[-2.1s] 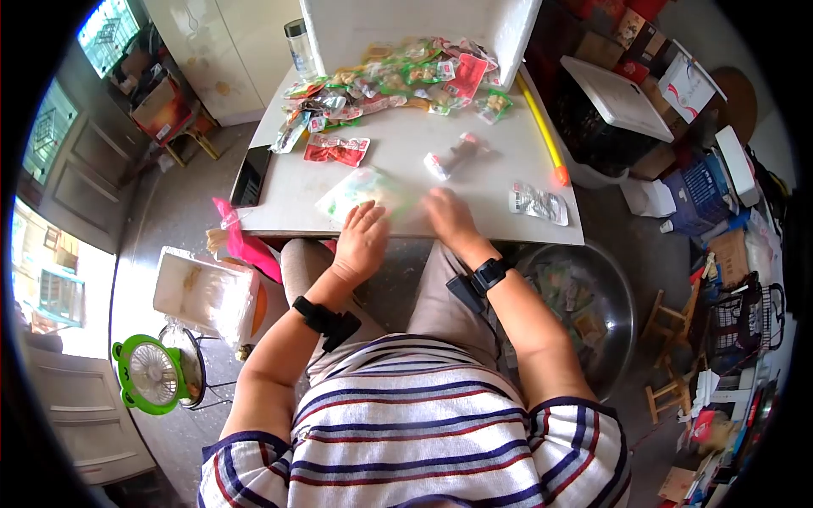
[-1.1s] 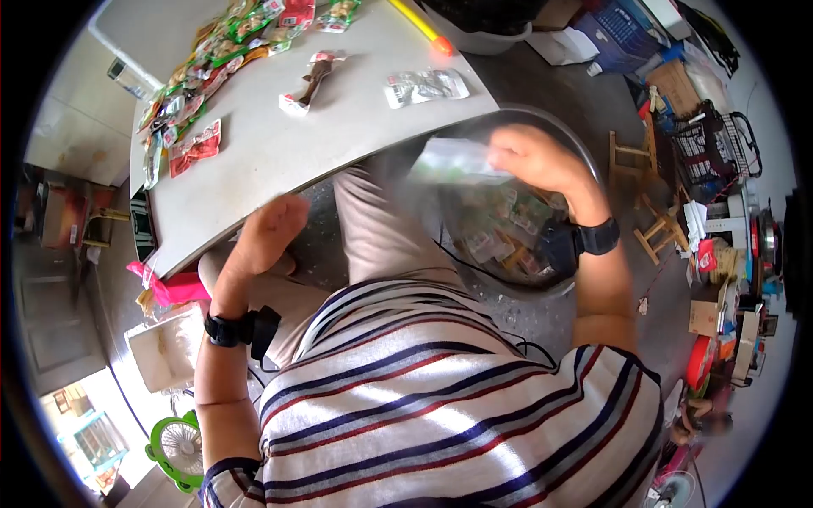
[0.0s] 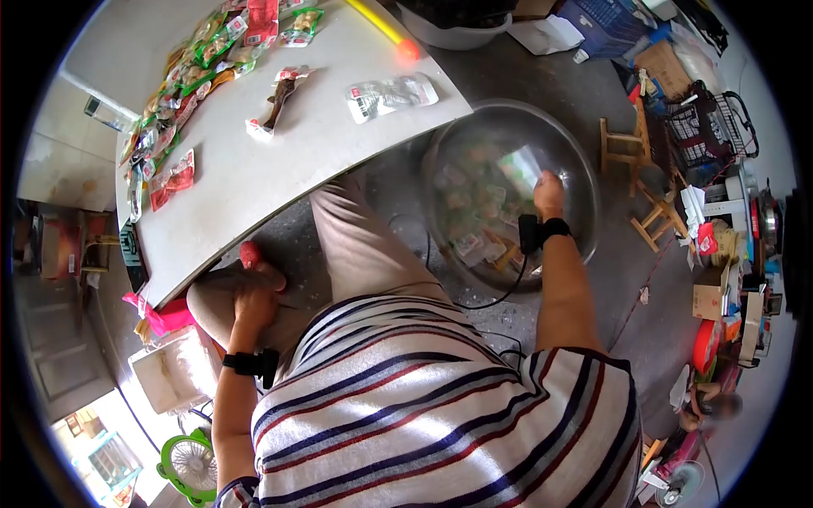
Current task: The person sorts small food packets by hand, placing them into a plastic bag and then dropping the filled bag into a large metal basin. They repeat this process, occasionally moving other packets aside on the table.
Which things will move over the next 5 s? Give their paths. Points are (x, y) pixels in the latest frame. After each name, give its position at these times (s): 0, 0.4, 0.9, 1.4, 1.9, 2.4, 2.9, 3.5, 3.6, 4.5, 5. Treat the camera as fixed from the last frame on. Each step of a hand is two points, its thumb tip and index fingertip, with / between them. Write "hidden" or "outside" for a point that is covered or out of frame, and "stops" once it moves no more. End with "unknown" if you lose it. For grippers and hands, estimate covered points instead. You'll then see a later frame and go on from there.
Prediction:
clear plastic bag of green packets: (518, 173) (503, 170) (480, 172) hidden hidden hidden hidden hidden hidden hidden hidden
clear plastic zip bag: hidden hidden hidden hidden hidden hidden (194, 370) (157, 381) (134, 373) (162, 215) (165, 240)
left hand: (272, 296)/(267, 294) (273, 297)/(270, 298) (271, 293)/(267, 288) (268, 298)/(265, 293) (184, 343)/(179, 340) (204, 375)/(200, 373) (198, 376)/(200, 378) (153, 398)/(155, 400) (138, 384)/(142, 389) (182, 242)/(183, 250) (204, 247)/(199, 247)
right hand: (539, 179)/(541, 178) (524, 175)/(525, 175) (497, 187)/(497, 184) (465, 202)/(462, 200) (349, 219)/(347, 213) (342, 218)/(339, 213) (339, 218)/(335, 214) (299, 225)/(295, 221) (278, 226)/(275, 220) (190, 224)/(194, 226) (179, 193)/(177, 176)

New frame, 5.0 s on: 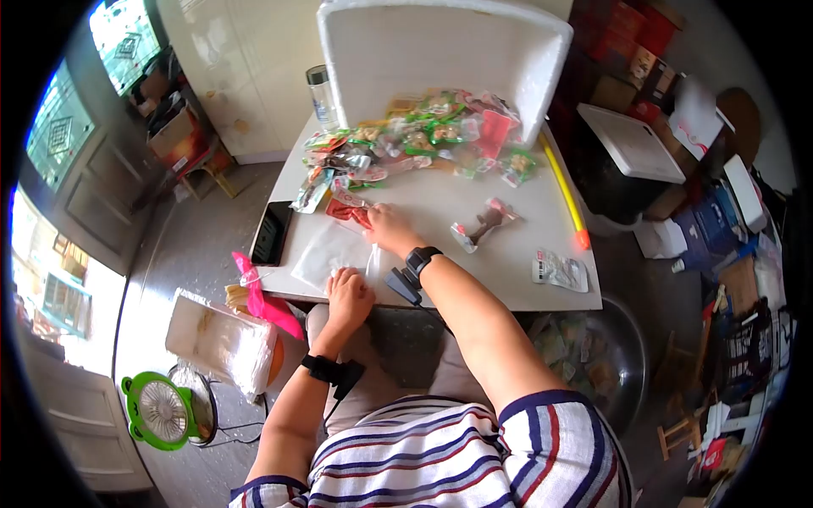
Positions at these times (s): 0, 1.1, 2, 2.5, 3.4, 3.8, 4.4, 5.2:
clear plastic zip bag: (335, 257) (356, 256) (368, 250) (376, 253) (372, 250) (369, 253) (395, 264) (395, 264)
small red food packet: (349, 212) (436, 278) (429, 264) (404, 271) (383, 248) (370, 242) (397, 257) (397, 257)
large red food packet: (401, 165) (401, 165) (401, 165) (401, 165) (401, 165) (401, 165) (411, 163) (418, 202)
left hand: (368, 291)/(363, 287) (391, 277)/(386, 274) (403, 283)/(401, 275) (411, 293)/(409, 288) (409, 284)/(408, 279) (407, 266)/(401, 256) (408, 167)/(408, 163) (401, 209)/(401, 206)
right hand: (368, 231)/(374, 216) (462, 271)/(456, 273) (450, 252)/(446, 256) (430, 280)/(432, 264) (426, 261)/(422, 256) (443, 260)/(444, 253) (444, 267)/(446, 259) (450, 259)/(453, 255)

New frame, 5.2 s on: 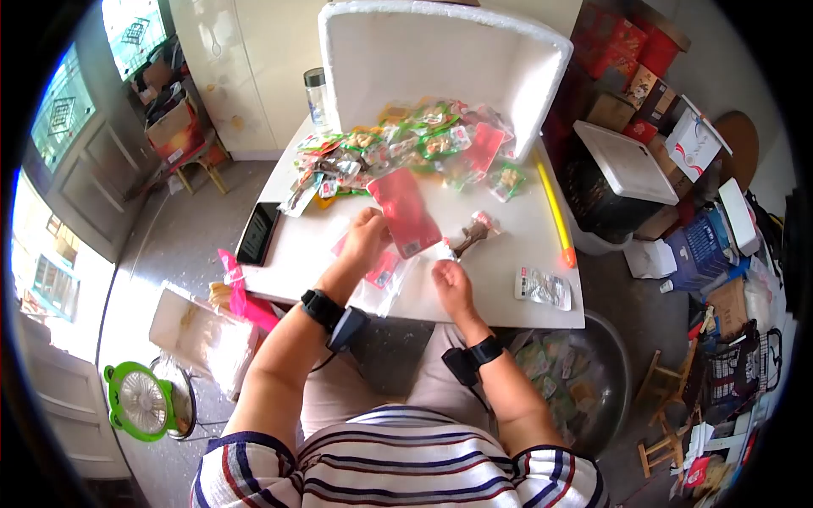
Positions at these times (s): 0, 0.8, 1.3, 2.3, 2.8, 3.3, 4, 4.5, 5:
clear plastic zip bag: (379, 273) (348, 264) (345, 265) (352, 270) stops
small red food packet: (381, 267) (359, 255) (354, 254) (364, 255) stops
large red food packet: (404, 212) (436, 298) (404, 295) (348, 280) stops
red and clear food packet: hidden hidden hidden hidden hidden (313, 169) (346, 178) (403, 304) (424, 321)
left hand: (386, 218)/(385, 215) (380, 296)/(378, 297) (388, 300)/(384, 301) (388, 311)/(382, 309) (296, 178)/(298, 171) (302, 159)/(305, 156) (317, 175)/(318, 169) (367, 295)/(373, 292) (379, 307)/(375, 301)
right hand: (432, 270)/(436, 267) (462, 304)/(461, 291) (431, 293)/(427, 283) (402, 287)/(399, 284) (429, 279)/(432, 270) (429, 276)/(431, 269) (430, 280)/(434, 272) (446, 287)/(433, 281) (456, 319)/(453, 315)

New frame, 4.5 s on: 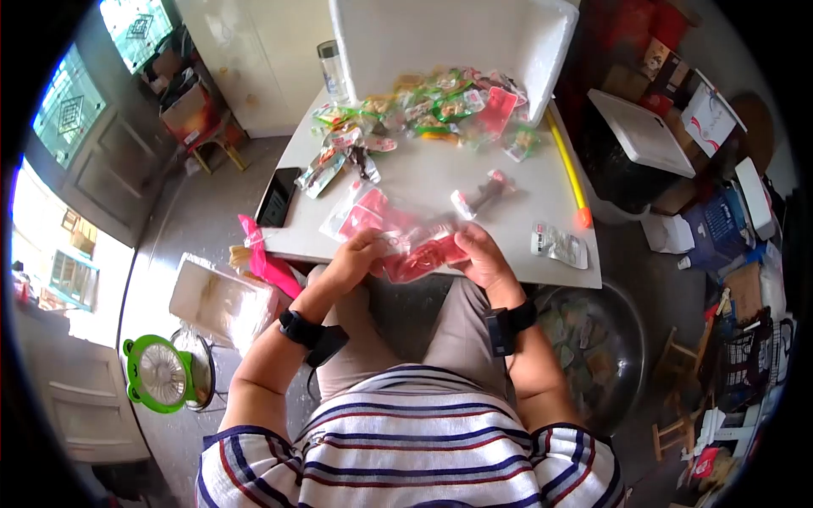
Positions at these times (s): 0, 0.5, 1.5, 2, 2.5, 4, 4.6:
clear plastic zip bag: (368, 216) (369, 223) (378, 226) (379, 230) (384, 234) (583, 333) (573, 392)
red and clear food packet: (419, 251) (441, 272) (428, 248) (388, 236) (388, 235) (570, 335) (566, 394)
left hand: (385, 243)/(390, 240) (396, 256)/(392, 252) (408, 252)/(406, 249) (414, 272)/(415, 260) (407, 282)/(413, 263) (388, 317)/(389, 311) (395, 326)/(394, 321)
right hand: (461, 233)/(449, 229) (473, 269)/(470, 266) (455, 251)/(452, 247) (424, 252)/(422, 250) (447, 253)/(444, 246) (595, 335)/(592, 336) (587, 390)/(588, 390)

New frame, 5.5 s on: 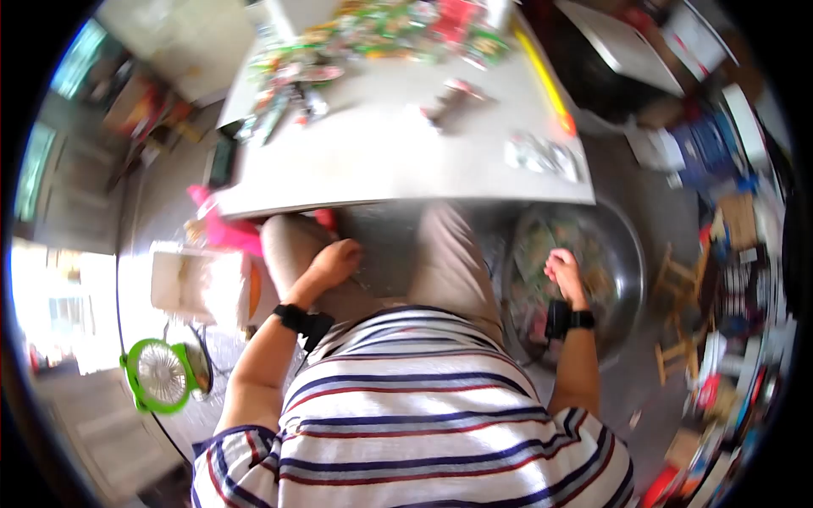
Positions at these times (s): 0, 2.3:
left hand: (358, 256)/(358, 252) (215, 295)/(216, 296)

